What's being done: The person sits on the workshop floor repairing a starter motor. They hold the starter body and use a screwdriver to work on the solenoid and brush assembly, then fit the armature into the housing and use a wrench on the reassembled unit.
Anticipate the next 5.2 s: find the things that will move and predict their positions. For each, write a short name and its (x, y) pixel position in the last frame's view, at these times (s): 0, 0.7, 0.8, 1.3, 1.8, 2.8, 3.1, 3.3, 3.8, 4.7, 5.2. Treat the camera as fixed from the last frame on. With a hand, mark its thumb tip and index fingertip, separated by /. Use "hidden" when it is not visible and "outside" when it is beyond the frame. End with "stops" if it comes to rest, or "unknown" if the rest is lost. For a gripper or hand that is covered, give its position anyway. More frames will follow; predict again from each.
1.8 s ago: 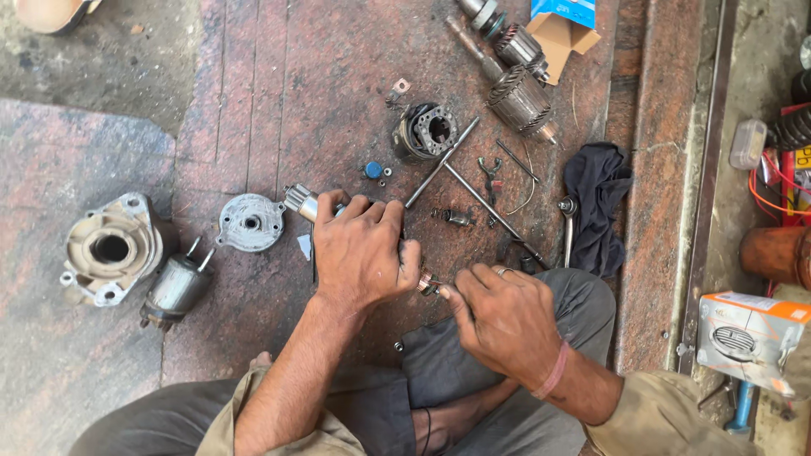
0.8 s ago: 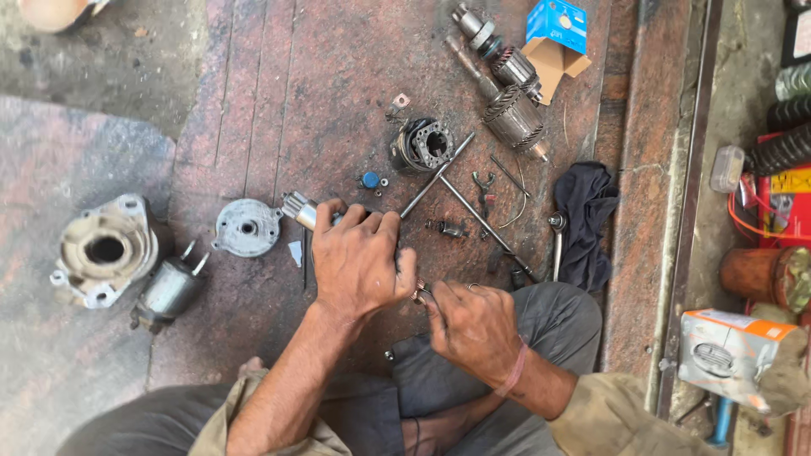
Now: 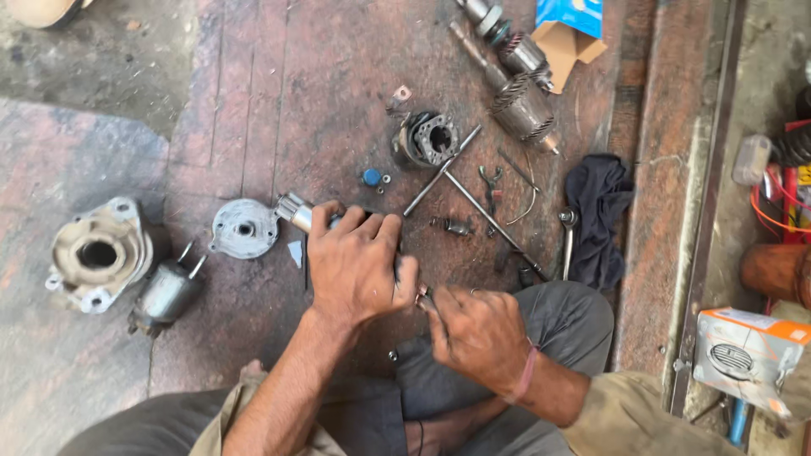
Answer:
thin orange blade tool: (426, 299) (436, 307) (437, 310) (433, 314) (428, 306) (429, 297) (435, 301) (448, 295) (438, 294) stops
left hand: (409, 259)/(388, 237) (402, 274)/(390, 242) (404, 272)/(389, 243) (405, 267)/(388, 245) (404, 262)/(386, 241) (406, 258)/(388, 235) (402, 253)/(382, 235) (402, 252)/(384, 231) (405, 250)/(389, 220) (408, 246)/(391, 229) (407, 248)/(388, 232)
right hand: (430, 313)/(438, 294) (449, 319)/(454, 306) (450, 322)/(459, 312) (446, 328)/(452, 323) (436, 323)/(445, 318) (438, 317)/(444, 310) (444, 318)/(454, 316) (461, 309)/(463, 292) (449, 302)/(447, 283) (440, 303)/(445, 294) (449, 314)/(445, 295)

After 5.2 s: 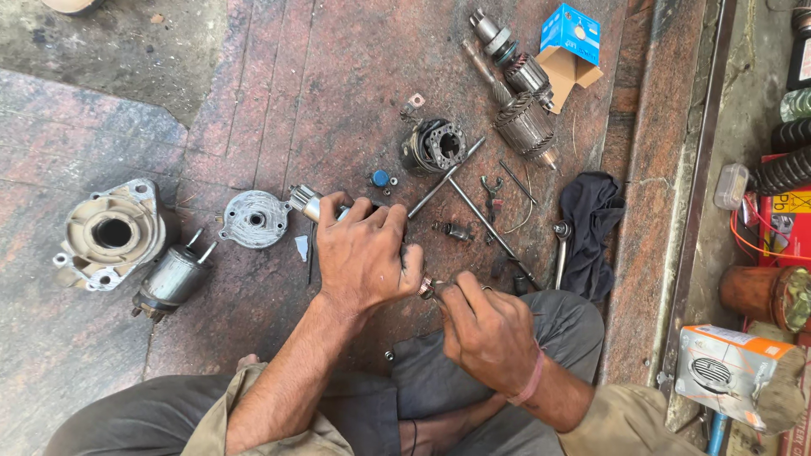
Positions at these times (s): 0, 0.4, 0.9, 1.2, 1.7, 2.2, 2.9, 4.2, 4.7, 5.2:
starter armature with copper commutator and pinion shaft: (378, 251) (375, 249) (377, 251) (379, 251) (378, 250) (378, 251) (373, 263) (373, 269) (362, 275) (380, 277)
thin orange blade tool: (433, 289) (429, 289) (431, 292) (441, 291) (436, 287) (429, 292) (438, 311) (427, 301) (460, 310) (460, 310)
left hand: (410, 245)/(393, 228) (413, 249)/(395, 229) (417, 245)/(395, 228) (419, 243)/(396, 228) (419, 243)/(397, 227) (414, 252)/(399, 229) (409, 270)/(395, 248) (393, 269)/(384, 237) (389, 253)/(377, 245) (361, 239)/(379, 246)
right hand: (447, 311)/(444, 292) (439, 296)/(441, 282) (442, 302)/(442, 291) (451, 299)/(452, 289) (450, 312)/(445, 294) (440, 299)/(437, 285) (449, 322)/(448, 304) (440, 313)/(432, 296) (368, 330)/(394, 305) (426, 349)/(454, 271)

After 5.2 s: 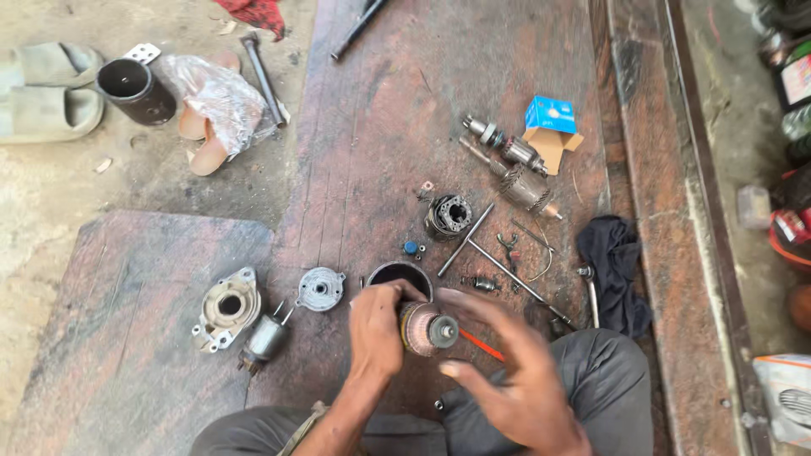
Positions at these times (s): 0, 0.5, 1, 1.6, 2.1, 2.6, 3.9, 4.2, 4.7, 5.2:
starter armature with copper commutator and pinion shaft: (416, 324) (455, 345) (446, 357) (456, 355) (458, 338) (436, 345) (425, 356) (424, 350) (430, 340) (440, 342)
left hand: (396, 293)/(413, 301) (437, 296)/(473, 312) (441, 298)/(469, 312) (444, 299)/(477, 313) (440, 309)/(443, 310) (437, 318)/(430, 318) (426, 339)/(414, 327) (424, 331)/(418, 321) (421, 304)/(428, 307) (430, 312)/(436, 309)
right hand: (449, 368)/(460, 302) (445, 354)/(484, 314) (447, 364)/(477, 293) (464, 351)/(482, 293) (481, 377)/(489, 335) (483, 389)/(499, 360) (479, 407)/(494, 370) (471, 402)/(489, 368) (449, 387)/(470, 323) (461, 375)/(465, 329)

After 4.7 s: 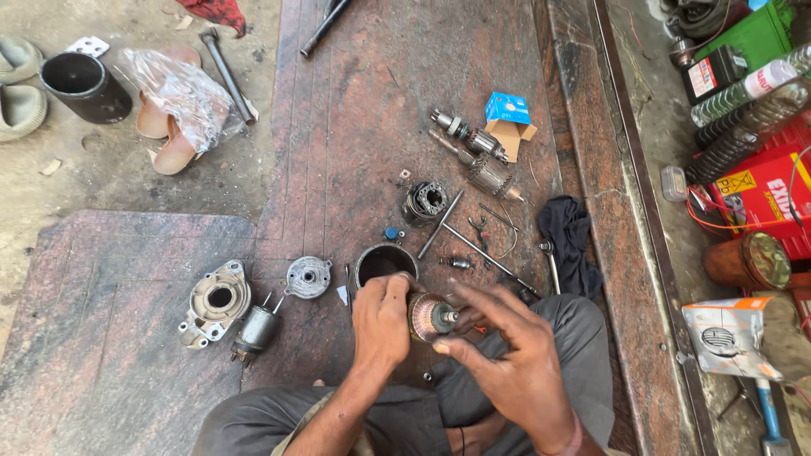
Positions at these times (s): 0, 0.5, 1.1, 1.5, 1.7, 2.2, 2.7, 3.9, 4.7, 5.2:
starter armature with copper commutator and pinion shaft: (418, 313) (426, 315) (423, 319) (405, 303) (357, 279) (329, 262) (361, 265) (376, 282) (91, 297) (78, 325)
cast aluminium starter drive housing: (218, 301) (218, 301) (218, 301) (218, 301) (218, 301) (218, 301) (218, 301) (218, 301) (218, 301) (305, 289)
left hand: (406, 283)/(411, 286) (413, 292)/(417, 290) (403, 275)/(428, 285) (376, 265)/(413, 275) (321, 257)/(357, 252) (290, 254)/(323, 240) (358, 235)/(366, 246) (358, 233)/(381, 253) (101, 246)/(73, 275) (62, 287)/(37, 310)
right hand: (442, 348)/(456, 290) (451, 337)/(452, 297) (423, 370)/(457, 262) (475, 314)/(480, 279) (464, 321)/(469, 291) (431, 329)/(435, 304) (391, 336)/(409, 285) (419, 338)/(400, 340) (122, 355)/(100, 326) (170, 315)/(158, 300)

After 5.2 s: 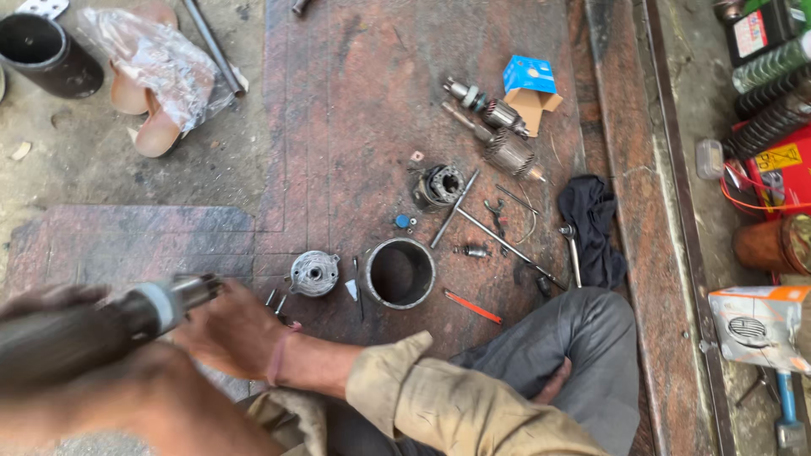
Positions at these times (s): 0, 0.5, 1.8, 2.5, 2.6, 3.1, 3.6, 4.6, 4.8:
starter armature with copper commutator and pinion shaft: (57, 348) (32, 362) (121, 298) (264, 274) (267, 273) (315, 276) (412, 249) (413, 250) (400, 246)
cast aluminium starter drive housing: (312, 287) (400, 272) (407, 270) (414, 277) stops
small forked shift lever: (495, 215) (495, 215) (495, 215) (498, 215) (518, 219) (392, 287) (448, 251) (443, 251) (430, 246)
left hand: (30, 310)/(7, 332) outside (43, 284)/(79, 273) (239, 263)/(243, 254) (227, 274)/(254, 254) (285, 279)/(319, 253) (447, 276)/(433, 232) (445, 268)/(426, 239) (432, 261)/(415, 233)
right hand: (163, 325)/(148, 308) (414, 310)/(442, 294) (437, 277)/(452, 260) (493, 219)/(507, 206) (497, 212)/(511, 199) (416, 296)/(415, 273) (458, 258)/(456, 236) (453, 259)/(445, 240) (447, 258)/(439, 239)

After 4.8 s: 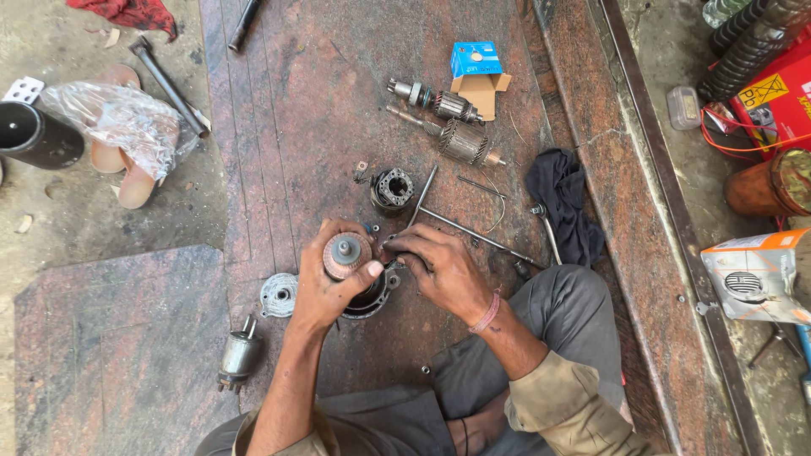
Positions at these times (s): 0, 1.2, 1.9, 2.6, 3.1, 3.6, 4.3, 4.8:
starter armature with copper commutator and pinion shaft: (348, 258) (359, 269) (352, 273) (346, 270) (350, 273) (353, 271) (336, 273) (335, 272)
cast aluminium starter drive housing: (366, 291) (366, 291) (368, 274) (366, 270) (369, 274) (374, 270) (362, 276) (361, 276)
small forked shift lever: (384, 252) (385, 247) (377, 258) (378, 253) (382, 256) (382, 260) (375, 266) (370, 263)
left hand: (379, 268)/(366, 243) (394, 298)/(367, 246) (383, 305)/(365, 250) (367, 292)/(356, 247) (373, 297)/(356, 244) (386, 287)/(346, 249) (374, 277)/(323, 249) (370, 284)/(338, 248)
right hand: (404, 261)/(391, 244) (397, 266)/(387, 255) (378, 263)/(382, 228) (392, 243)/(380, 223) (384, 253)/(372, 232) (383, 281)/(375, 235) stops

